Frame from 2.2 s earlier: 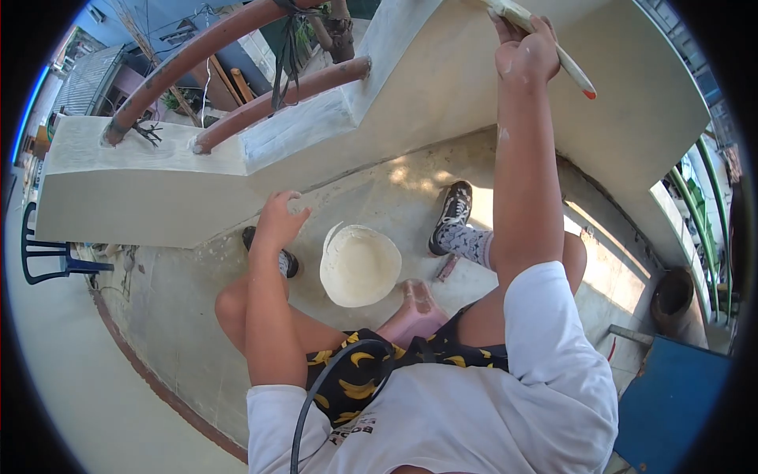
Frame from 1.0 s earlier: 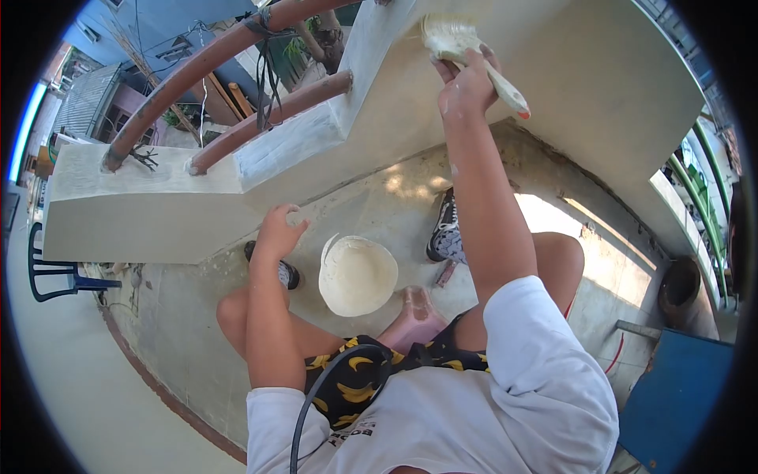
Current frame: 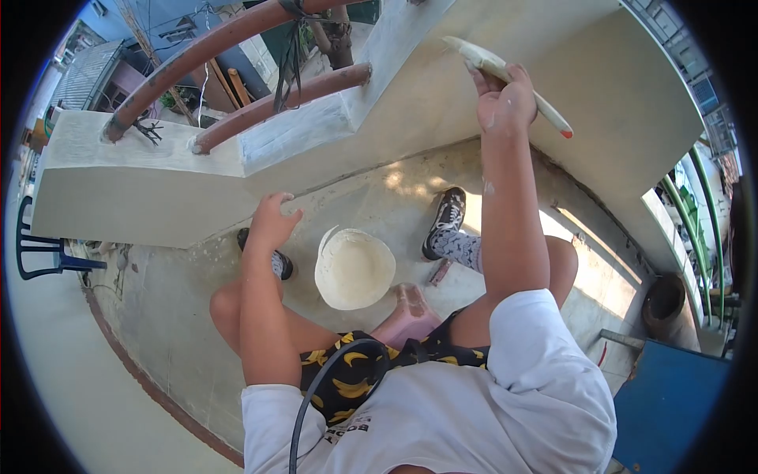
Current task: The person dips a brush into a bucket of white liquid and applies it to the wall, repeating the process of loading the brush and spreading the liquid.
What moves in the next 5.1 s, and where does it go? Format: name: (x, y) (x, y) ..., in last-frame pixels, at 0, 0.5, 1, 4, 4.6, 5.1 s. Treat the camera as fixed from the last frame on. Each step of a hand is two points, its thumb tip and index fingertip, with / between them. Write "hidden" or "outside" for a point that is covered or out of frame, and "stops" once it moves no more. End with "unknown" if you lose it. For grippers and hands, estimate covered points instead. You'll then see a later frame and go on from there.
wide paintbrush with orange-tipped handle: (507, 75) (569, 35) (440, 103) (359, 269) (358, 279) (365, 278)
left hand: (301, 211)/(291, 199) (302, 214)/(292, 201) (302, 213)/(291, 199) (284, 231)/(277, 214) (298, 224)/(287, 212) (300, 220)/(289, 206)
right hand: (514, 60)/(514, 55) (568, 25)/(565, 18) (440, 95)/(444, 92) (352, 276)/(345, 261) (360, 288)/(349, 273) (367, 289)/(359, 275)

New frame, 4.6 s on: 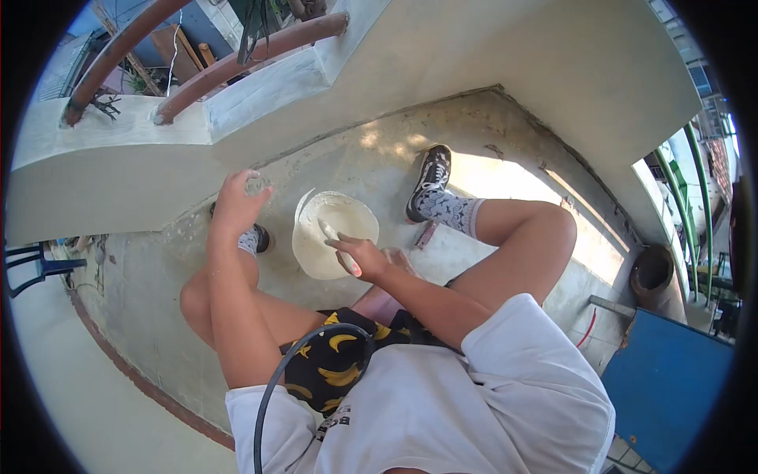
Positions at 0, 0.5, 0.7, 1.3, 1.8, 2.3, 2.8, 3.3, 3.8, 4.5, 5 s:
wide paintbrush with orange-tipped handle: (339, 246) (346, 245) (355, 241) (514, 94) outside outside outside outside outside outside outside
small clear cup: (256, 185) (259, 177) (260, 176) (260, 176) (259, 176) (261, 172) stops
left hand: (268, 189)/(256, 177) (270, 184)/(258, 170) (271, 182)/(258, 169) (272, 184)/(259, 171) (272, 181)/(258, 168) (274, 175)/(260, 163) stops
right hand: (342, 256)/(329, 240) (350, 257)/(339, 242) (349, 250)/(343, 237) (528, 95)/(531, 85) outside outside outside outside outside outside outside

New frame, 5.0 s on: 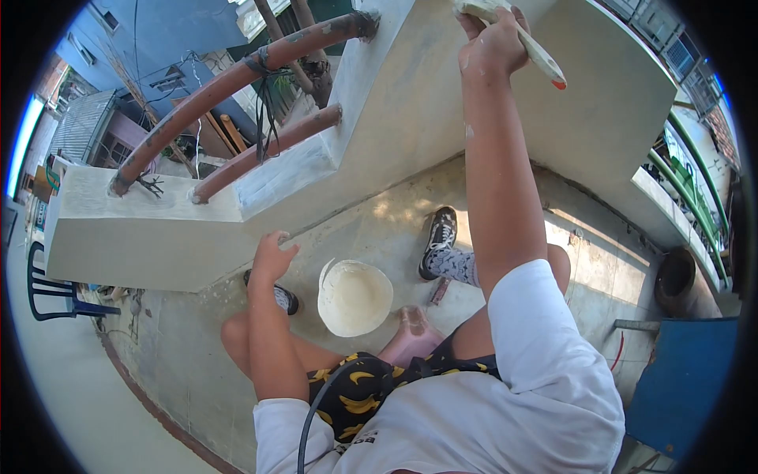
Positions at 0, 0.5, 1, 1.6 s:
wide paintbrush with orange-tipped handle: (506, 18) (476, 30) (467, 52) (496, 38)
right hand: (502, 10)/(508, 10) (477, 26)/(489, 25) (469, 39)/(480, 33) (494, 26)/(507, 24)

